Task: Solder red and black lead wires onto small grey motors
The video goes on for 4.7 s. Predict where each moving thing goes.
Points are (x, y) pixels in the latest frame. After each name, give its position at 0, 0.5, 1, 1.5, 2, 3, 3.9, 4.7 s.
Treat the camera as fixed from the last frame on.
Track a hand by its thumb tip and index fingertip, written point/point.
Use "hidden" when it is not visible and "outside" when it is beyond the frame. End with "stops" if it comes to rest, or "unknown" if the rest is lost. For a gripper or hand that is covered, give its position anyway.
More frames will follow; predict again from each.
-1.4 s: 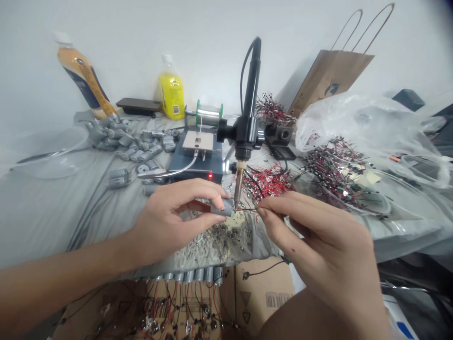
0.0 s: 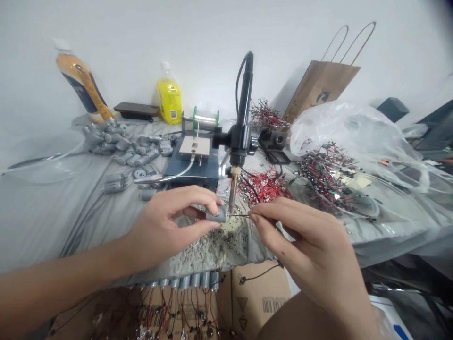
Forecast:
right hand: (259, 214)/(250, 223) (261, 213)/(253, 222) (267, 214)/(261, 222) (265, 217)/(258, 224) (262, 219)/(255, 228) (263, 220)/(257, 227) (263, 220)/(258, 227) (264, 220)/(261, 227)

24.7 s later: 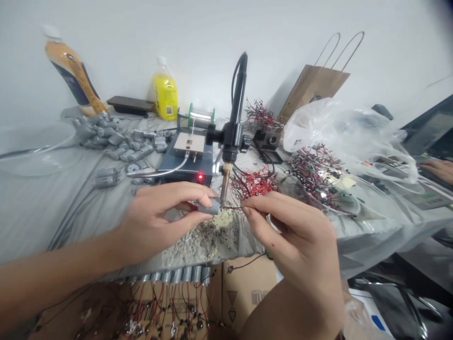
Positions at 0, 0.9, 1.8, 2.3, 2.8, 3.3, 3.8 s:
right hand: (250, 209)/(244, 217) (248, 208)/(242, 219) (245, 208)/(238, 216) stops

